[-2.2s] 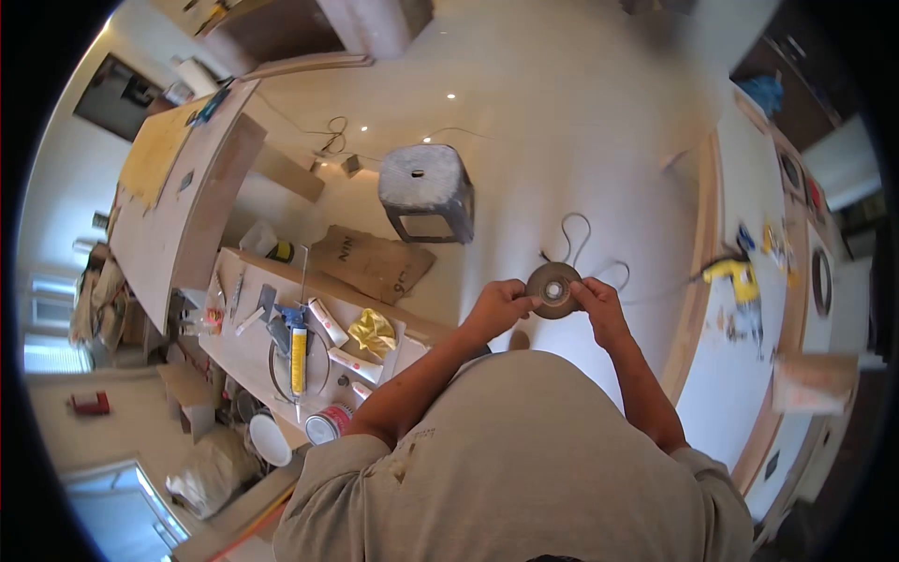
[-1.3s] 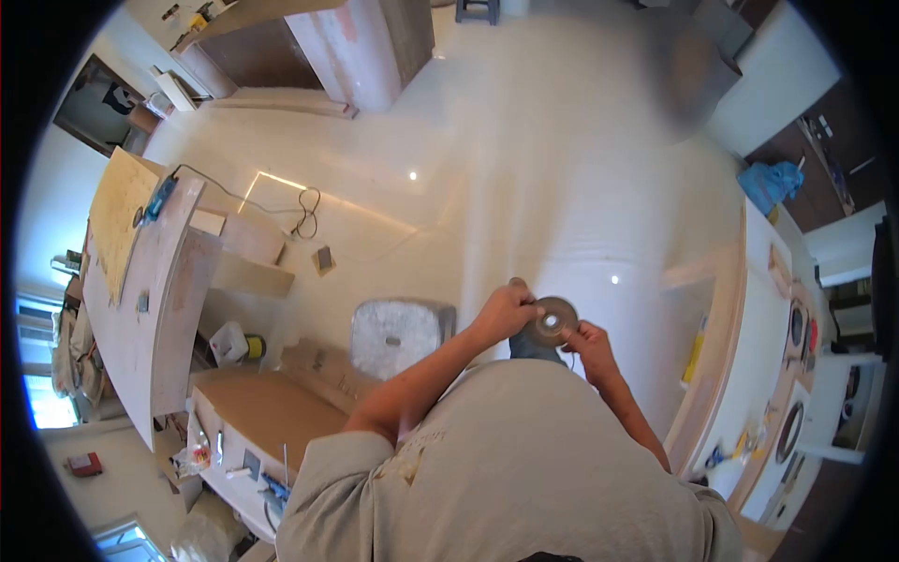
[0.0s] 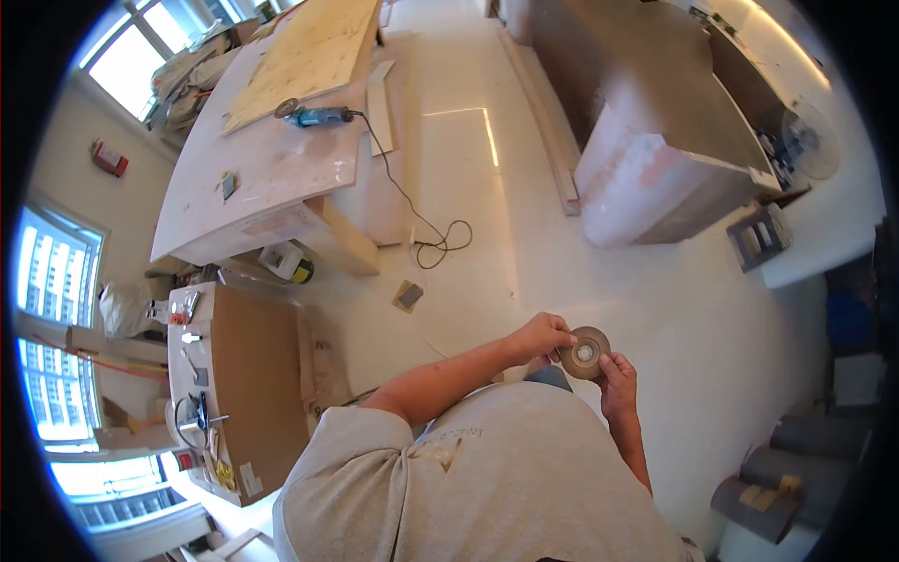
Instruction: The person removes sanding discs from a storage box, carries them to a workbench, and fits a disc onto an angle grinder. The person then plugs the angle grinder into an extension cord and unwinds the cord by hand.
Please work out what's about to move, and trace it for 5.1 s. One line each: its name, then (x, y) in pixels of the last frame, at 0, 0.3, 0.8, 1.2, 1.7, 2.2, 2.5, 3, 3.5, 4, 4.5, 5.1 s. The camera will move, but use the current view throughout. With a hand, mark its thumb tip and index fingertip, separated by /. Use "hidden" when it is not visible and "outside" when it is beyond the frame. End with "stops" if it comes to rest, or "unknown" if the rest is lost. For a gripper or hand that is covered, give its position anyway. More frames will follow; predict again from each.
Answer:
brown sanding flap disc: (584, 353) (564, 249) (362, 159) (306, 170) (302, 173) (302, 173) (302, 173) (302, 173) (304, 171) (305, 172) (302, 167) (303, 164)
left hand: (576, 339)/(570, 344) (549, 242)/(545, 249) (354, 169)/(356, 173) (303, 181)/(304, 187) (290, 121)/(290, 132) (290, 105)/(288, 113) (287, 111)/(289, 115) (282, 114)/(281, 120) (289, 173)/(289, 187) (296, 176)/(298, 179) (295, 174)/(296, 176) (299, 166)/(291, 179)
right hand: (604, 356)/(598, 357) (583, 248)/(578, 252) (514, 137)/(510, 142) (451, 110)/(451, 116) (363, 95)/(363, 100) (291, 97)/(295, 101) (291, 102)/(294, 103) (290, 102)/(293, 103) (296, 100)/(301, 105) (309, 107)/(313, 111) (313, 108)/(317, 112) (316, 101)/(316, 104)

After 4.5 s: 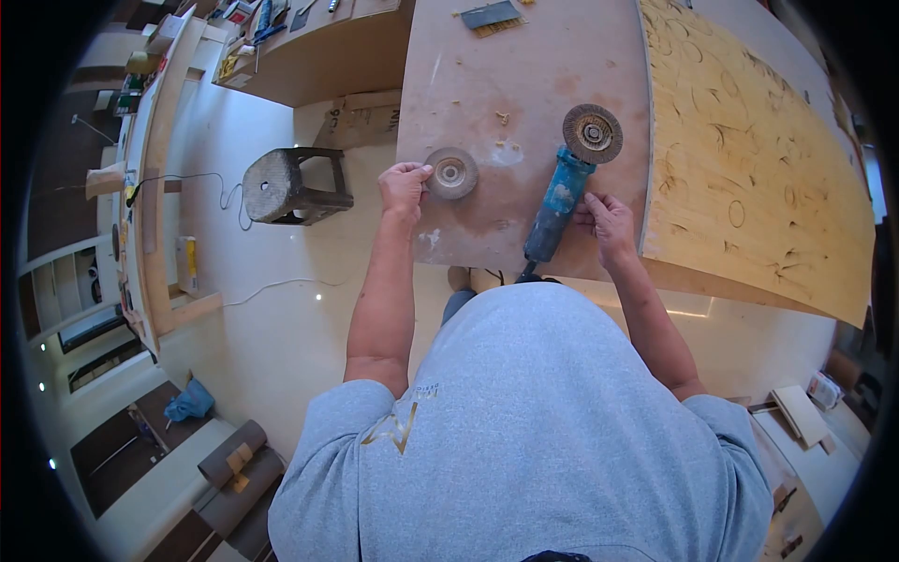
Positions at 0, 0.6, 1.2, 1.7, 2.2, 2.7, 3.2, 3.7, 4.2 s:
brown sanding flap disc: (451, 173) (459, 174) (466, 160) (465, 155) (459, 164) stops
black power cord of the grinder: (524, 274) (524, 274) (524, 274) (524, 274) (528, 277) (502, 318) (453, 355) (431, 398) (453, 378)
left hand: (431, 166)/(425, 169) (449, 170)/(422, 160) (485, 172)/(449, 148) (483, 179)/(476, 150) (525, 287)/(526, 275) (504, 334)/(500, 334) (449, 370)/(462, 346) (404, 364)/(422, 361) (378, 355)/(371, 357)
right hand: (588, 194)/(582, 197) (588, 210)/(587, 206) (567, 225)/(566, 221) (577, 228)/(577, 224) (559, 252)/(556, 255) (476, 333)/(477, 312) (431, 362)/(436, 331) (408, 377)/(399, 386) (557, 348)/(525, 359)

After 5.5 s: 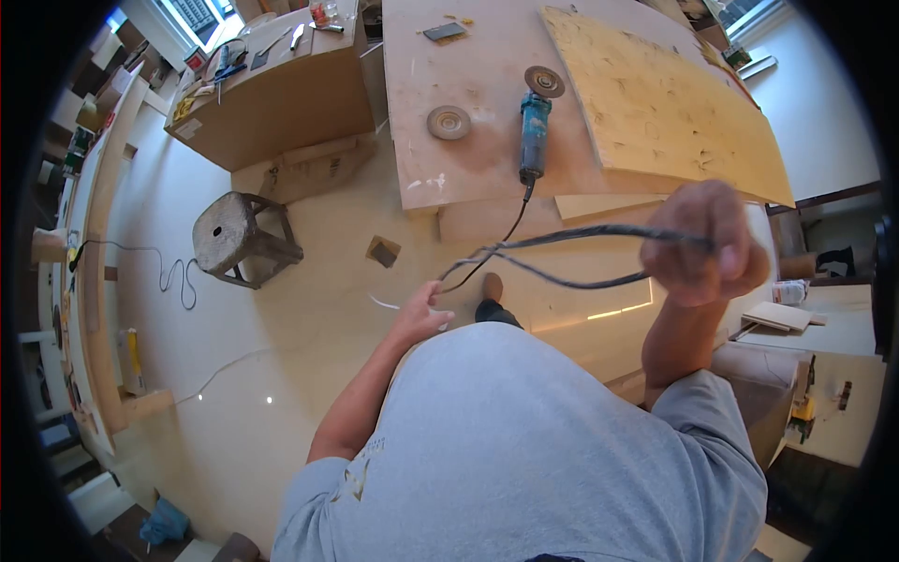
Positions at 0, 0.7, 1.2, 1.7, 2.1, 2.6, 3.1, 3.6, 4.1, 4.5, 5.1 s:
black power cord of the grinder: (576, 236) (622, 253) (501, 299) (493, 264) (459, 257) (447, 241) (446, 243) (470, 228) (560, 205) (563, 190) (569, 155)
white extension cord with socket block: (438, 318) (428, 301) (372, 314) (396, 267) (428, 309) (420, 269) (295, 281) (365, 219) (600, 92) (641, 45) (464, 198)
left hand: (449, 312)/(442, 297) (416, 327)/(413, 317) (367, 334)/(359, 332) (410, 303)/(397, 290) (417, 312)/(423, 297) (417, 270)/(421, 282) (308, 261)/(309, 270) (401, 194)/(395, 193) (641, 90)/(616, 83) (693, 51)/(675, 45) (472, 146)/(468, 160)
right hand: (737, 259)/(736, 267) (624, 361)/(620, 349) (584, 228)/(562, 211) (406, 319)/(406, 293) (429, 317)/(437, 318) (412, 315)/(425, 314) (467, 268)/(473, 272) (511, 253)/(510, 258) (532, 222)/(526, 224) (549, 178)/(512, 152) (522, 175)/(496, 170)

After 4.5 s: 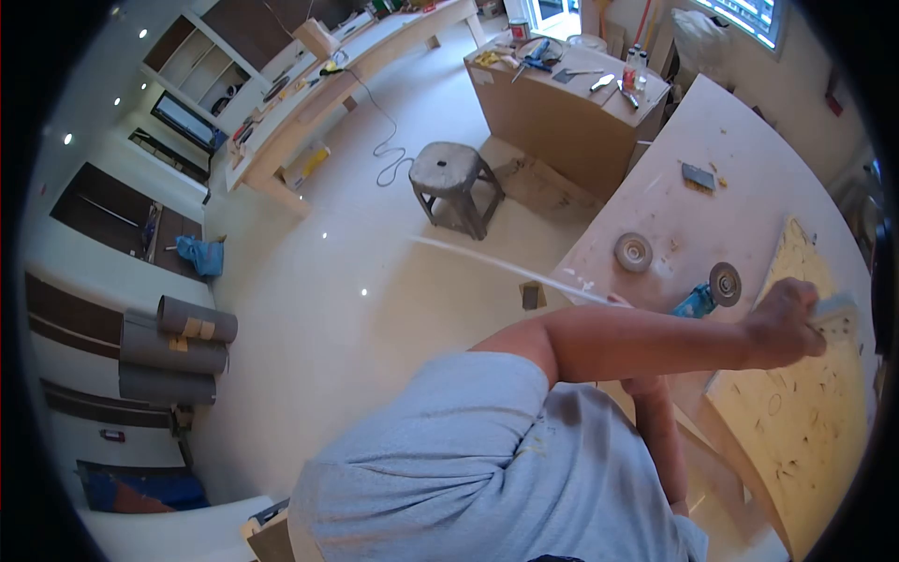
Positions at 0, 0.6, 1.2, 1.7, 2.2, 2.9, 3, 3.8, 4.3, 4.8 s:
black power cord of the grinder: (610, 381) (590, 365) (502, 335) (489, 309) (529, 268) hidden hidden (403, 321) stops
white extension cord with socket block: (832, 318) (613, 306) (481, 271) (416, 233) (340, 213) (200, 284) (198, 279) (183, 278) (190, 274) (197, 292)
left hand: (816, 347)/(809, 331) (607, 282)/(600, 289) (390, 303)/(381, 294) (286, 323)/(286, 321) (219, 304)/(224, 298) (196, 275)/(197, 273) (193, 271)/(194, 270) (182, 270)/(182, 270) (173, 262)/(173, 261) (199, 294)/(197, 294)
right hand: (615, 349)/(612, 308) (617, 333)/(610, 313) (358, 265)/(362, 258) (428, 236)/(436, 242) (444, 208)/(446, 216) (349, 243)/(351, 246) (348, 252)/(350, 254) (272, 292)/(283, 292) (209, 288)/(212, 292) (194, 287)/(195, 291)

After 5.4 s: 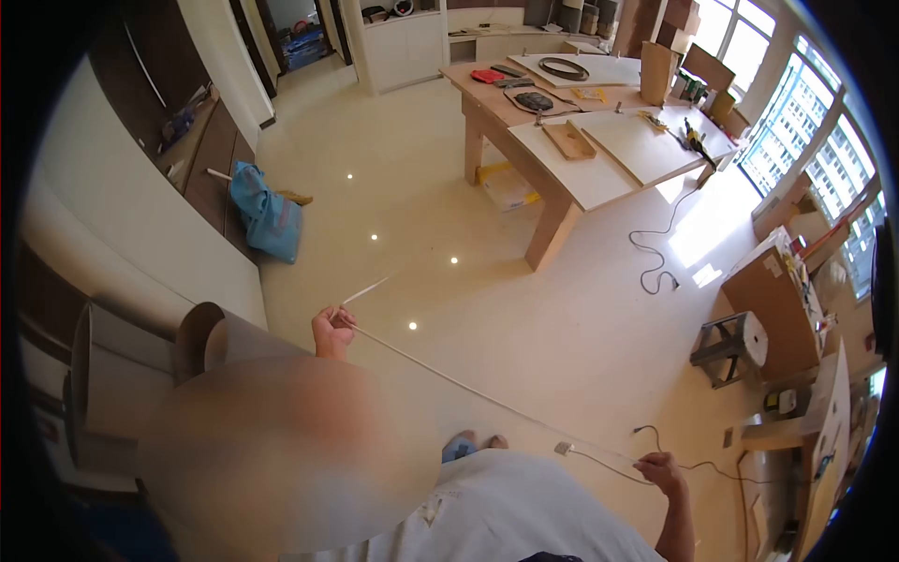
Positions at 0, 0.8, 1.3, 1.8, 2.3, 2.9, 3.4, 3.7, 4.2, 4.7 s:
white extension cord with socket block: (485, 399) (372, 269) (302, 151) (463, 153) (678, 242) (765, 303) (775, 235) (769, 220) (687, 130) (706, 77)
left hand: (329, 308)/(336, 306) (261, 187)/(261, 186) (192, 30)/(200, 26) unknown
right hand: (638, 464)/(640, 468) (571, 419)/(571, 424) (502, 353)/(503, 359) (569, 485)/(567, 490) (569, 477)/(563, 481) (757, 406)/(750, 403) (785, 302)/(779, 308) (813, 307)/(807, 312) (765, 216)/(764, 225) (749, 189)/(746, 201)

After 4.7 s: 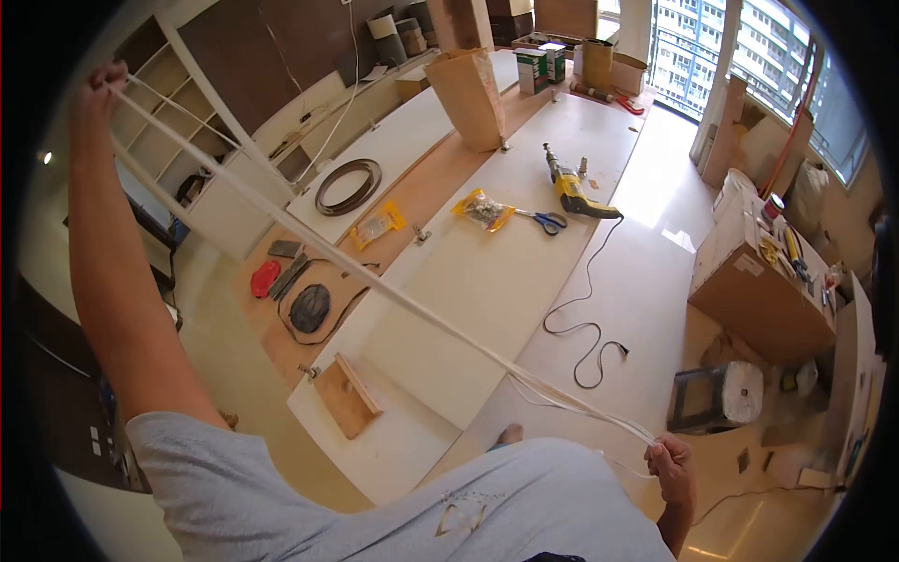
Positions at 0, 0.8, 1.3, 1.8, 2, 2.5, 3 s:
white extension cord with socket block: (407, 303) (389, 341) (384, 278) (570, 266) (653, 289) (741, 300) (757, 353)
left hand: (107, 66)/(102, 68) (94, 162)/(91, 168) (110, 62)/(116, 56) outside outside outside (697, 94)/(698, 98)
right hand: (658, 445)/(649, 460) (630, 427)/(630, 440) (623, 424)/(620, 440) (697, 463)/(690, 475) (678, 473)/(674, 483) (671, 496)/(664, 505) (741, 479)/(732, 487)

